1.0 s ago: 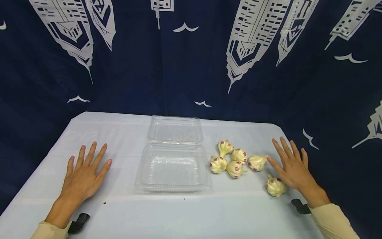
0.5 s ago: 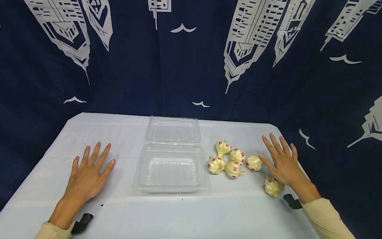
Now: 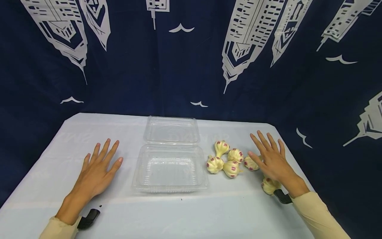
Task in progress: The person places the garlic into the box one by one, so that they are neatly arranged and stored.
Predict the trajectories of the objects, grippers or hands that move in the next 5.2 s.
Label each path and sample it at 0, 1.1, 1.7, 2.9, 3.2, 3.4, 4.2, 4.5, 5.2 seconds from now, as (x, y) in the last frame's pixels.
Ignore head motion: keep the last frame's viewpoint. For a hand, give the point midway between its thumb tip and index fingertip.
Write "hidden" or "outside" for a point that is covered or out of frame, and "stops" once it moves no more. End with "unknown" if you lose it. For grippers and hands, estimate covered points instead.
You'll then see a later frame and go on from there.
garlic bulb with purple marks: (232, 169) (232, 169) (231, 169) (234, 159) (232, 158) (230, 158) (213, 154) (203, 152) (177, 155)
left hand: (124, 150) (148, 166) (148, 171) stops
right hand: (255, 144) (234, 161) (232, 166) (235, 158) (232, 157) (231, 156) (210, 154) (201, 153) (174, 156)

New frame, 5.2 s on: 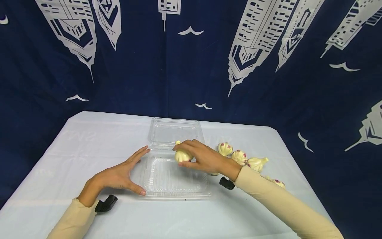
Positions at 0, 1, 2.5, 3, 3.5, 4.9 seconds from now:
garlic bulb with purple marks: (183, 155) (160, 159) stops
garlic bulb with purple marks: (214, 174) (214, 174) (214, 174) (214, 174) (214, 174) (217, 164)
right hand: (181, 157) (160, 160) (161, 155) (168, 158) (189, 150) (218, 158)

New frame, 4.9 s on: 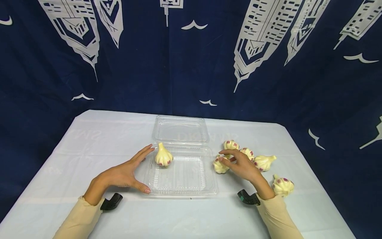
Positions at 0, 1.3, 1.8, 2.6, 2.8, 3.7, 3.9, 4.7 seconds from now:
garlic bulb with purple marks: (221, 165) (229, 157) (228, 152) (221, 151) (217, 149) (205, 149) (201, 149) (184, 155)
right hand: (223, 157) (230, 149) (229, 146) (222, 148) (218, 147) (204, 149) (200, 149) (185, 154)

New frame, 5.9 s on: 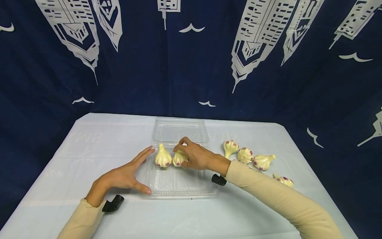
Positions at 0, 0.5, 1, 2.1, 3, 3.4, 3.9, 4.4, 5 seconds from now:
right hand: (182, 158) (182, 158) (186, 154) (216, 144) (229, 149) (230, 151) (230, 151) (229, 151) (227, 147)

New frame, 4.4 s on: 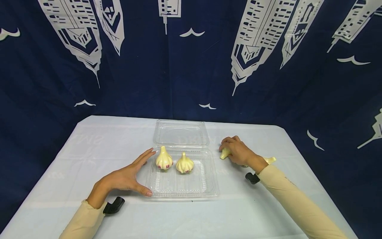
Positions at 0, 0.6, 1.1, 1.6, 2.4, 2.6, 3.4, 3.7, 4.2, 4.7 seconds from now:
garlic bulb with purple marks: (227, 151) (228, 148) (230, 146) (221, 148) (205, 159) (204, 161) (201, 167) (200, 166) stops
right hand: (229, 153) (228, 149) (228, 145) (221, 146) (206, 156) (204, 158) (200, 163) (200, 161) (202, 156) (203, 152)

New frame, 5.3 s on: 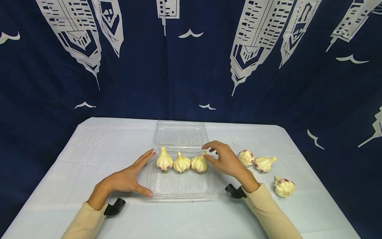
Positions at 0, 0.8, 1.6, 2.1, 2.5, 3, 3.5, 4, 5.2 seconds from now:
garlic bulb with purple marks: (246, 158) (246, 158) (246, 158) (246, 157) (245, 157) (242, 150) (235, 145) (225, 147) (199, 163)
right hand: (207, 152) (238, 145) (250, 150) (247, 151) (246, 150) (244, 144) (238, 140) (228, 145) (199, 166)

